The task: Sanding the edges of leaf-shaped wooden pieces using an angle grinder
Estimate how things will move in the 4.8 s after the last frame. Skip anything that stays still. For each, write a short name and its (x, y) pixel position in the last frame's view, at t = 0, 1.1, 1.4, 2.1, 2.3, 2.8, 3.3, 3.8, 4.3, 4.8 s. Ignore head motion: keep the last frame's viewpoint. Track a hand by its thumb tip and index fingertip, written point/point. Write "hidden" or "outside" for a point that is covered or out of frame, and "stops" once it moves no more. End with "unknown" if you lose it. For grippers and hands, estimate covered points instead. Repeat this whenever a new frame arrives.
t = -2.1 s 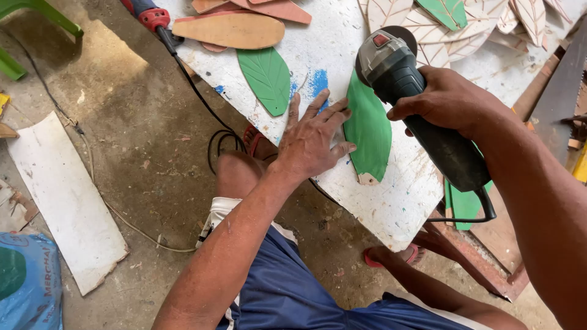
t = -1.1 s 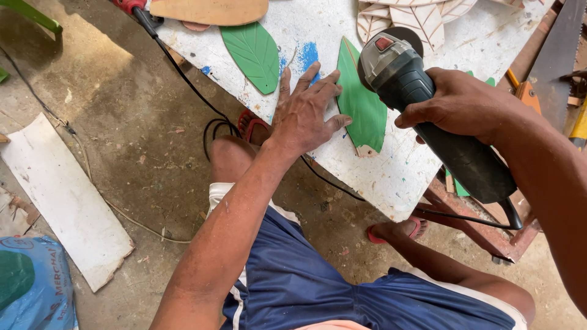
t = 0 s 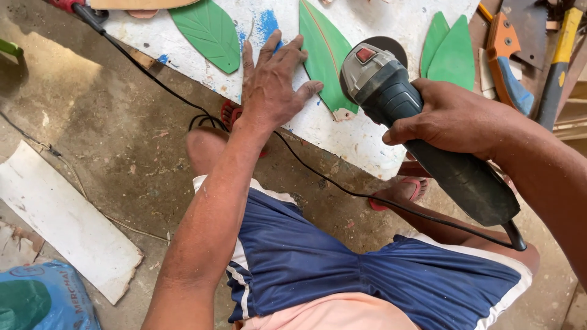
gray angle grinder: (420, 126) (489, 213) (484, 187) (423, 121) (423, 126) (421, 130) (403, 109) (415, 155) (410, 154) (391, 123)
green wooden leaf with white back: (327, 60) (327, 52) (339, 111) (340, 130) stops
left hand: (321, 86)/(307, 56) (355, 84)/(305, 37) (355, 139)/(304, 88) (336, 150)/(319, 175) (336, 149)/(318, 175) (336, 149)/(325, 174) (334, 148)/(314, 174) (331, 143)/(318, 169) (332, 143)/(323, 171) (333, 144)/(324, 175)
right hand: (385, 137)/(394, 122) (466, 239)/(455, 227) (462, 208)/(465, 186) (402, 139)/(409, 120) (400, 146)/(403, 124) (398, 150)/(404, 124) (380, 125)/(388, 103) (391, 173)/(397, 151) (389, 170)/(397, 151) (367, 141)/(378, 119)

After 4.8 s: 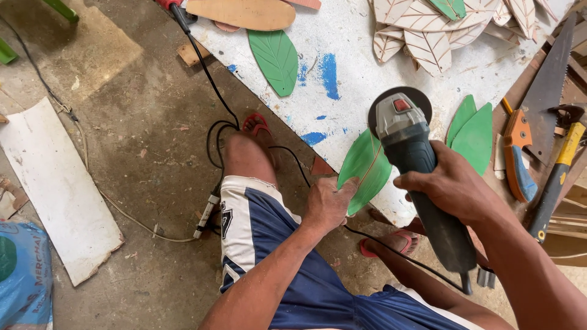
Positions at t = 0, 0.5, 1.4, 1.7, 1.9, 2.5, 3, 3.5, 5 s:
gray angle grinder: (420, 171) (446, 209) (427, 214) (421, 192) (419, 174) (424, 234) (418, 220) (428, 176) (407, 192)
green wooden leaf with white back: (365, 165) (372, 159) (368, 158) (365, 165) (368, 165) (374, 147) (372, 148) (374, 158) (365, 171)
left hand: (357, 177)/(342, 202) (358, 182)/(344, 207) (357, 183)/(339, 204) (357, 185)/(339, 206) (352, 182)/(345, 204) (356, 183)/(354, 208) (355, 183)/(354, 210) (353, 181)/(357, 214) (360, 190)/(355, 215)
right hand: (395, 181)/(407, 165) (422, 222)/(430, 197) (406, 224)/(412, 205) (399, 203)/(409, 183) (390, 185)/(407, 166) (401, 244)/(403, 219) (398, 229)/(406, 209) (406, 186)/(417, 157) (381, 211)/(396, 182)

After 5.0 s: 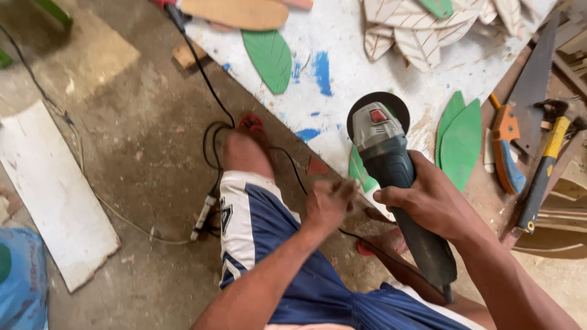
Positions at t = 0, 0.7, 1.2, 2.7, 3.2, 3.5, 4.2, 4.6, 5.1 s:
gray angle grinder: (398, 182) (470, 237) (448, 214) (449, 228) (452, 200) (461, 231) (441, 235) (434, 196) (452, 245)
green wooden leaf with white back: (359, 165) (392, 182) (390, 182) (386, 181) (389, 178) (378, 174) (370, 169) (371, 171) (369, 164)
left hand: (354, 184)/(350, 208) (403, 227)/(394, 241) (399, 211)/(400, 237) (402, 214)/(401, 238) (401, 220)/(404, 238) (392, 209)/(392, 233) (398, 217)/(403, 235) (400, 216)/(404, 230) (397, 210)/(402, 229)
right hand: (374, 200)/(387, 173) (449, 241)/(449, 223) (428, 221)/(435, 206) (426, 234)/(435, 222) (427, 199)/(441, 191) (439, 235)/(442, 217) (422, 238)/(425, 220) (406, 200)/(424, 195) (430, 251)/(434, 235)

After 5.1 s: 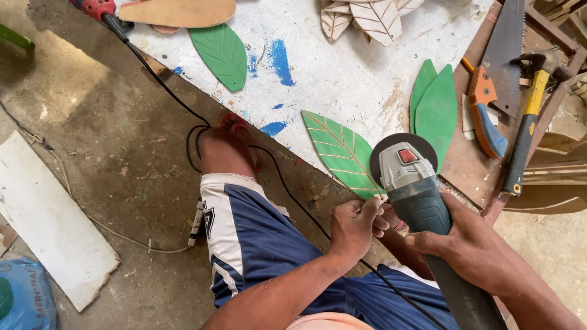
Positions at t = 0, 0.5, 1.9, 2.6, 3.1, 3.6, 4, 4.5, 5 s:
gray angle grinder: (431, 229) (424, 229) (426, 231) (424, 218) (496, 223) (550, 210) (554, 212) (542, 200) (486, 211)
green wooden leaf with white back: (342, 154) (340, 153) (334, 146) (337, 150) (337, 150) (330, 145) (383, 78) (358, 117) (398, 76)
left hand: (376, 198)/(384, 217) (376, 198)/(382, 217) (342, 159)/(337, 136) (343, 160)/(338, 138) (306, 160)/(308, 152) (358, 192)/(388, 184) (374, 125)/(424, 127) (391, 139)/(354, 83) (436, 52)/(388, 25)
right hand: (409, 239)/(413, 221) (405, 237)/(407, 224) (404, 241)/(400, 200) (398, 224)/(406, 213) (476, 230)/(473, 205) (542, 227)/(518, 200) (551, 226)/(529, 192) (542, 211)/(524, 176) (479, 228)/(459, 190)

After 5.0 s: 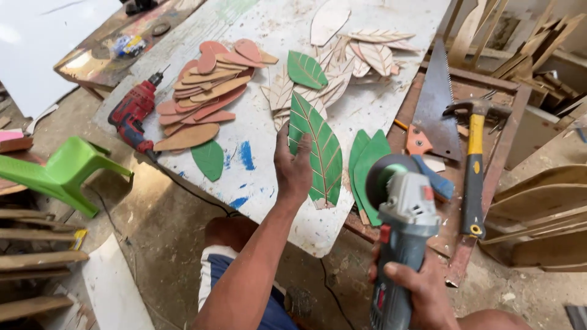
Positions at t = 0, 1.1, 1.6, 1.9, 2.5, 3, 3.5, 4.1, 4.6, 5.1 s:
gray angle grinder: (402, 252) (381, 254) (392, 249) (400, 246) (375, 260) (393, 258) (388, 261) (376, 268) (401, 259) (421, 249)
green wooden leaf with white back: (316, 151) (326, 173) (317, 209) (308, 231) (311, 162) (312, 222) (320, 182) (318, 216) (313, 229) (295, 196)
left hand: (305, 134)/(286, 123) (322, 154)/(322, 137) (323, 196)/(334, 177) (316, 218)/(331, 200) (299, 142)/(291, 126) (319, 208)/(329, 189) (326, 174)/(338, 173) (349, 183)/(353, 188) (334, 208)/(348, 201) (277, 185)/(325, 167)
right hand: (388, 268)/(381, 235) (364, 277)/(361, 244) (382, 271)/(372, 251) (395, 265)/(382, 241) (366, 285)/(355, 255) (385, 276)/(372, 254) (373, 290)/(364, 262) (361, 294)/(358, 273) (397, 276)/(384, 254) (413, 256)/(406, 229)

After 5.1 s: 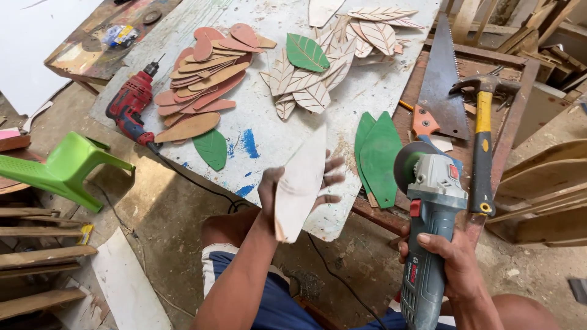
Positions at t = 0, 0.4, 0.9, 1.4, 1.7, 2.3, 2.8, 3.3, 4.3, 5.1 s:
gray angle grinder: (429, 231) (419, 234) (384, 248) (391, 245) (400, 242) (407, 237) (376, 256) (422, 236) (396, 237) (391, 242)
green wooden leaf with white back: (301, 183) (309, 153) (323, 143) (333, 176) (324, 192) (316, 167) (347, 170) (317, 209) (315, 161) (305, 157)
left hand: (284, 173)/(331, 153) (302, 144)/(307, 137) (313, 132)/(306, 111) (332, 162)/(338, 143) (321, 183)/(332, 162) (317, 158)/(330, 150) (342, 173)/(351, 167) (330, 204)/(348, 198) (305, 161)/(298, 155) (293, 156)/(292, 146)
right hand: (423, 238)/(414, 212) (409, 251)/(395, 235) (373, 273)/(366, 249) (381, 269)/(372, 246) (391, 262)/(380, 235) (398, 261)/(387, 239) (366, 288)/(360, 259) (415, 247)/(403, 224) (390, 254)/(377, 236) (383, 265)/(371, 243)

